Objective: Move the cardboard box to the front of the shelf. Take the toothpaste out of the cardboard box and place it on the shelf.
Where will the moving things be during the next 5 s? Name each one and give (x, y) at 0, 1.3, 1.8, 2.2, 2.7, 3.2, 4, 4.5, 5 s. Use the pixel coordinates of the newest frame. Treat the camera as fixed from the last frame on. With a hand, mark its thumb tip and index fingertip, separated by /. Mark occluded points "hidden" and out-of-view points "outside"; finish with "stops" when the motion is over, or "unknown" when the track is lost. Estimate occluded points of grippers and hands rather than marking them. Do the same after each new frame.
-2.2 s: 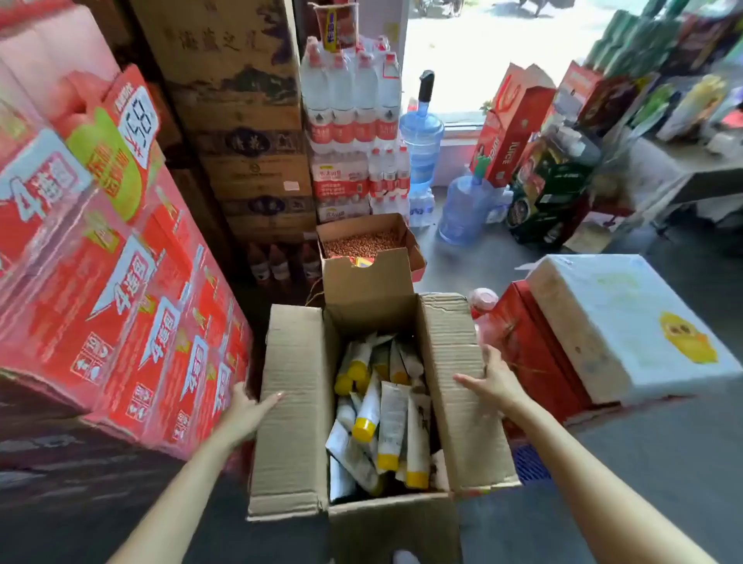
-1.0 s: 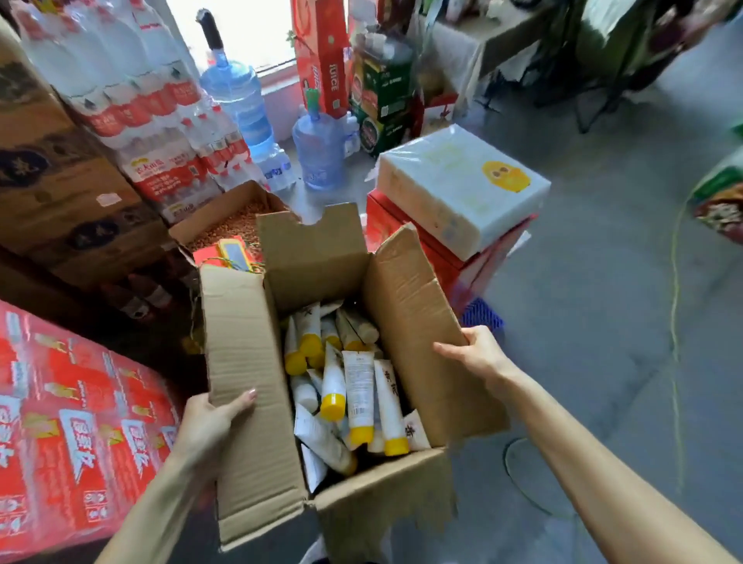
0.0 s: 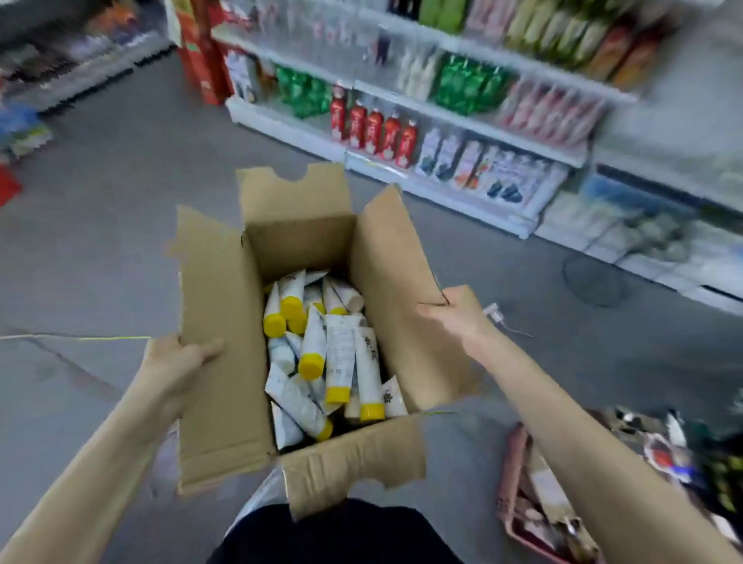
open cardboard box: (323, 343) (663, 209) (719, 173) (731, 177) (732, 190) (718, 204) (711, 210) stops
white tube with yellow cap: (340, 357) (687, 199) (741, 160) outside outside (726, 188) (720, 194) (702, 204) (710, 199)
white tube with yellow cap: (313, 343) (660, 201) (716, 167) (728, 175) (726, 189) (708, 204) (695, 211) stops
white tube with yellow cap: (369, 372) (690, 222) (737, 180) (737, 186) (724, 192) (703, 202) (694, 208) stops
left hand: (231, 339)/(226, 340) (661, 144)/(654, 147) (717, 120)/(724, 113) outside/(738, 130) outside (734, 162)/(731, 163) (721, 175)/(715, 175) (698, 191)/(688, 192) (703, 192)/(696, 194)
right hand: (416, 312)/(421, 318) outside outside outside outside (739, 203)/(737, 205) (732, 198)/(735, 207) (707, 211)/(708, 219) (715, 203)/(720, 207)

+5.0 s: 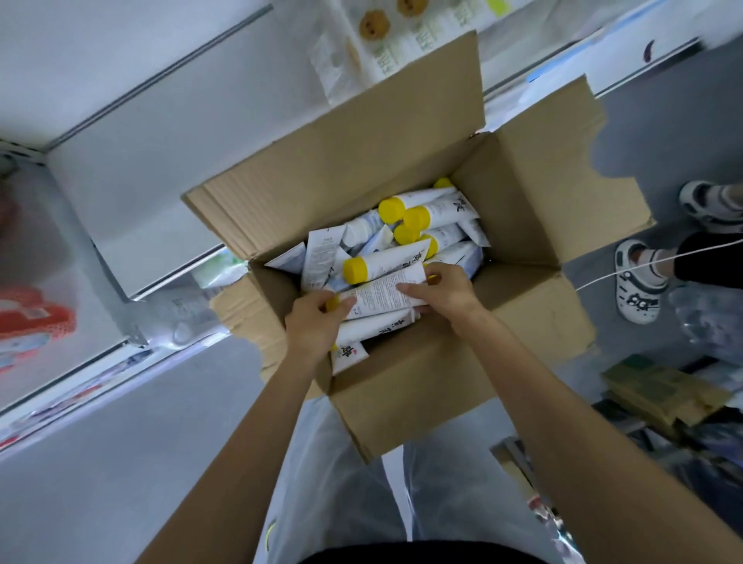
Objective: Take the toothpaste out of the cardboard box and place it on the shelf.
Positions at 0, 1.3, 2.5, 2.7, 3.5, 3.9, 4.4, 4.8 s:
white tube with yellow cap: (378, 295) (295, 315) (239, 282) (130, 303) hidden hidden hidden hidden
white tube with yellow cap: (387, 262) (387, 262) (388, 268) (408, 227) hidden hidden hidden hidden
left hand: (352, 295)/(345, 304) (305, 329)/(313, 315) (258, 294)/(265, 255) (183, 310)/(185, 250) unknown
right hand: (394, 286)/(411, 282) (371, 269)/(374, 263) (439, 244)/(434, 221) (510, 269)/(499, 264) unknown

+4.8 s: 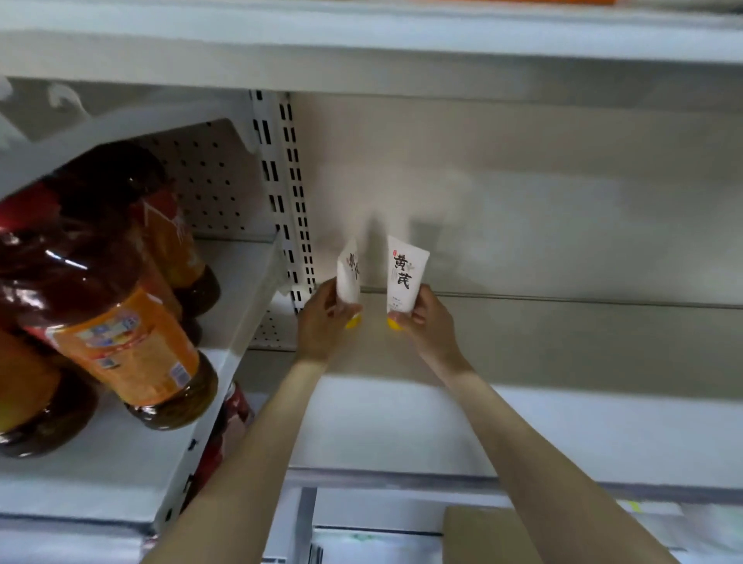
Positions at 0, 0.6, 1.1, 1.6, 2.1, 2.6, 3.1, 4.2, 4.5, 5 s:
white tube with yellow cap: (349, 283) (335, 266) (336, 265) (329, 269) stops
white tube with yellow cap: (403, 280) (384, 268) (386, 265) (377, 268) stops
left hand: (357, 310)/(347, 288) (344, 301)/(341, 281) (343, 301)/(335, 281) (368, 341)/(338, 314) outside/(512, 534) outside outside outside outside outside
right hand: (389, 317)/(401, 293) (372, 305)/(382, 286) (372, 299)/(380, 279) (408, 343)/(427, 318) outside/(602, 551) outside outside outside outside outside

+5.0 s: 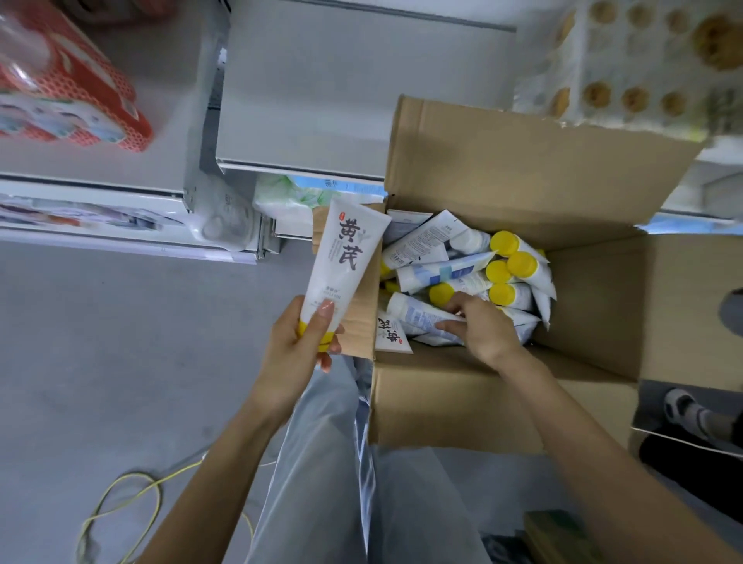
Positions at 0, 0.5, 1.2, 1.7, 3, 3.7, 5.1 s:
white tube with yellow cap: (340, 271) (368, 151) hidden hidden hidden hidden hidden
blue and white tube: (426, 317) (640, 406) hidden hidden hidden hidden hidden
left hand: (329, 298)/(335, 301) (354, 245)/(367, 214) unknown
right hand: (436, 319)/(446, 310) (584, 374)/(554, 308) unknown

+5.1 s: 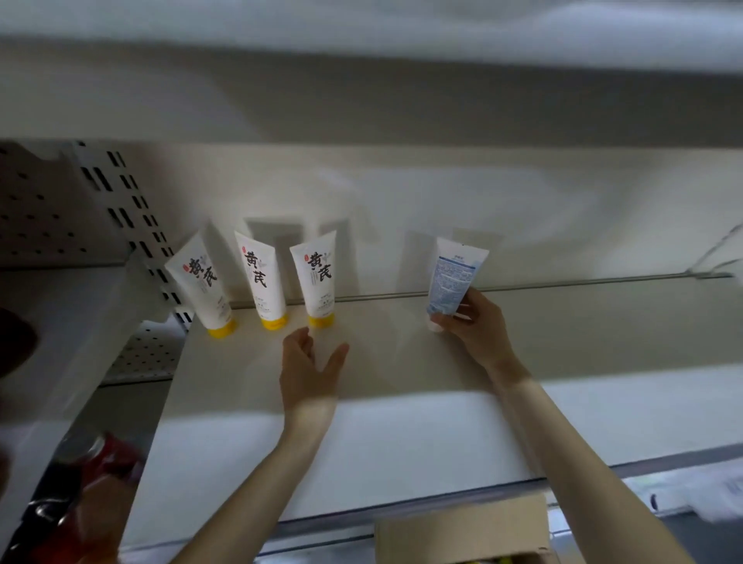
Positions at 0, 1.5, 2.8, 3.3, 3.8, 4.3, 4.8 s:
blue and white tube: (453, 283) (475, 266) stops
left hand: (345, 345)/(309, 327) (432, 477)/(411, 399) outside outside outside outside outside
right hand: (434, 320)/(441, 297) (500, 433)/(519, 382) outside outside outside outside outside

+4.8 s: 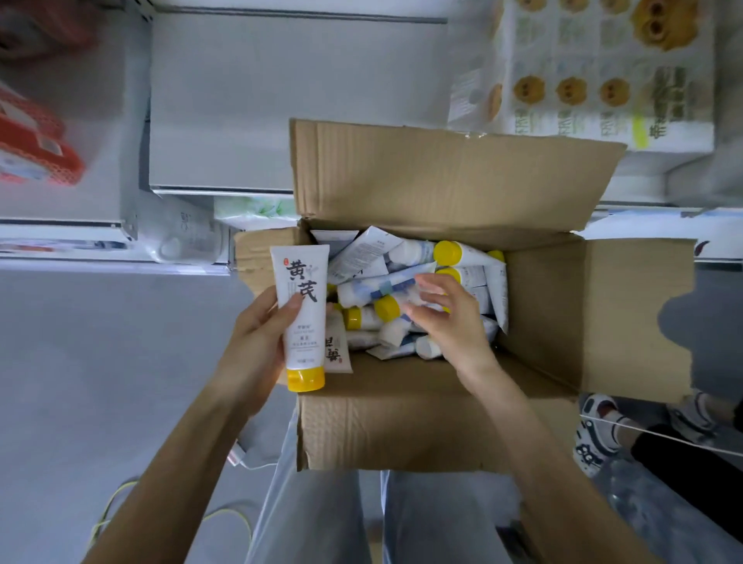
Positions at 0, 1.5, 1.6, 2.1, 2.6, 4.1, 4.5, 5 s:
white tube with yellow cap: (302, 315) (62, 443) hidden hidden hidden hidden hidden hidden
blue and white tube: (383, 285) (561, 257) hidden hidden hidden hidden hidden hidden
left hand: (300, 297)/(313, 282) (269, 402)/(165, 240) unknown

